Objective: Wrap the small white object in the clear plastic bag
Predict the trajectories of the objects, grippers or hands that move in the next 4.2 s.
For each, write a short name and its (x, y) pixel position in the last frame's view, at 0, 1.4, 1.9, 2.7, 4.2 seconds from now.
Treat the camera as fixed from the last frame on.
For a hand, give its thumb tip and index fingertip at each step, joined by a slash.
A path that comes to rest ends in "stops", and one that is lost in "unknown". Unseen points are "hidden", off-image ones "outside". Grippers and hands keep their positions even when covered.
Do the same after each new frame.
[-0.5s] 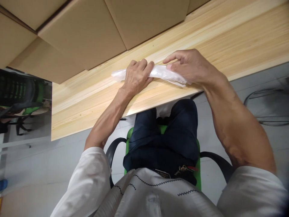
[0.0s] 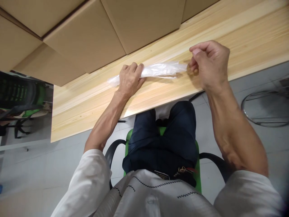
left hand: (147, 76)/(144, 68) (141, 74)/(140, 73) (138, 69)/(136, 71) (146, 63)/(143, 65) (146, 78)/(148, 71)
right hand: (193, 54)/(188, 51) (158, 77)/(155, 72) (161, 77)/(158, 69) (161, 76)/(157, 69) (158, 77)/(156, 73)

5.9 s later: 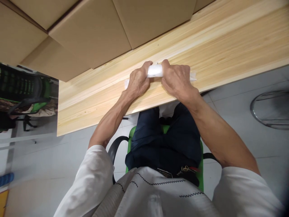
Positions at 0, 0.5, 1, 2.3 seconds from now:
clear plastic bag rolled around a white object: (158, 71) (157, 71) (157, 70) (158, 80)
left hand: (150, 76)/(153, 65) (150, 73)/(153, 64) (147, 70)/(146, 64) (136, 54)/(136, 55)
right hand: (158, 73)/(161, 67) (158, 74)/(161, 67) (156, 75)/(161, 65) (158, 83)/(170, 95)

